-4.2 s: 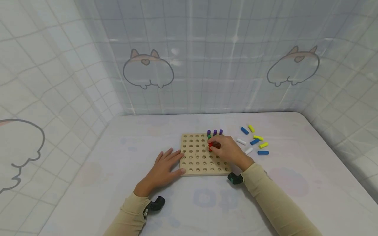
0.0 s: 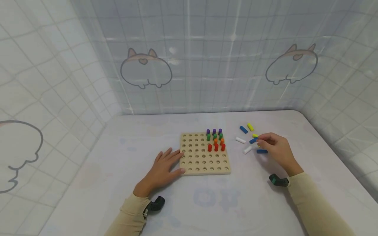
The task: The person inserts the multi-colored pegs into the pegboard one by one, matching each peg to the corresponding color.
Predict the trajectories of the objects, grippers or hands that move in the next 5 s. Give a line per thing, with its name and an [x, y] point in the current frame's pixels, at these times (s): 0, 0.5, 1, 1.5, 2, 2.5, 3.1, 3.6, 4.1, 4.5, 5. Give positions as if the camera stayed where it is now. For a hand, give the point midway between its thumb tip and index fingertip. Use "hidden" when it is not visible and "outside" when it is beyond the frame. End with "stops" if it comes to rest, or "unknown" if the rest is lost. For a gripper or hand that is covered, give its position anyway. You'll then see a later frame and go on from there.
blue peg: [262, 151] [262, 151] [262, 151] [262, 151] [261, 144] [255, 145] [247, 146] [241, 144] [235, 143] [234, 144] [231, 149]
right hand: [255, 140] [260, 144] [258, 148] [256, 152] [256, 146] [250, 141] [242, 142] [236, 141] [232, 140] [229, 142] [226, 146]

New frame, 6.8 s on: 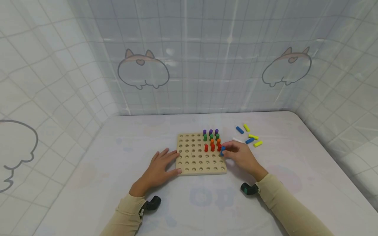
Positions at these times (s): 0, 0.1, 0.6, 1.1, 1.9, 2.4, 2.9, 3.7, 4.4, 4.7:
right hand: [218, 150] [218, 150] [217, 152] [217, 152] [217, 152] [217, 153] [217, 153] [217, 152] [231, 143] [236, 141]

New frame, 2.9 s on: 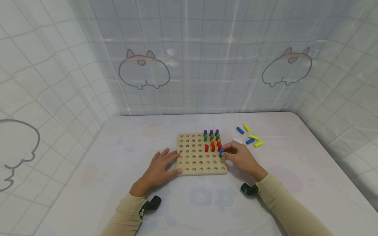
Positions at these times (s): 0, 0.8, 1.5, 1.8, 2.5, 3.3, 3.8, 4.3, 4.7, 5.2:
white peg: hidden hidden hidden [244, 151] [244, 151] [244, 151] [242, 151] [241, 144] [239, 143] [238, 144]
right hand: [217, 153] [217, 152] [231, 143] [236, 141] [242, 140] [239, 152] [237, 152] [237, 148] [234, 143] [232, 144]

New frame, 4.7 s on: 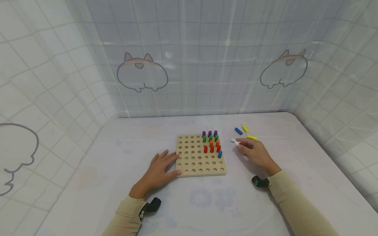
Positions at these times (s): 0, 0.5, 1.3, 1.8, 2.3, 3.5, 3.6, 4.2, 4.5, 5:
white peg: [237, 144] [236, 145] [229, 150] [228, 152] [226, 154] [223, 158] stops
right hand: [233, 144] [230, 145] [224, 148] [221, 150] [220, 155] [217, 158] stops

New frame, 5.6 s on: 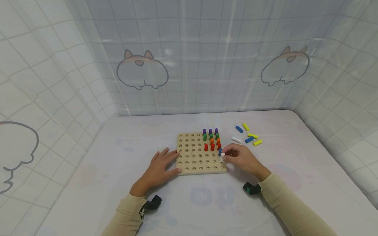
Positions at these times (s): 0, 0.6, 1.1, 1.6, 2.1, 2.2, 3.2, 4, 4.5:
right hand: [218, 157] [220, 154] [233, 145] [236, 137] [232, 137] [232, 138] [230, 142] [227, 136] [226, 138]

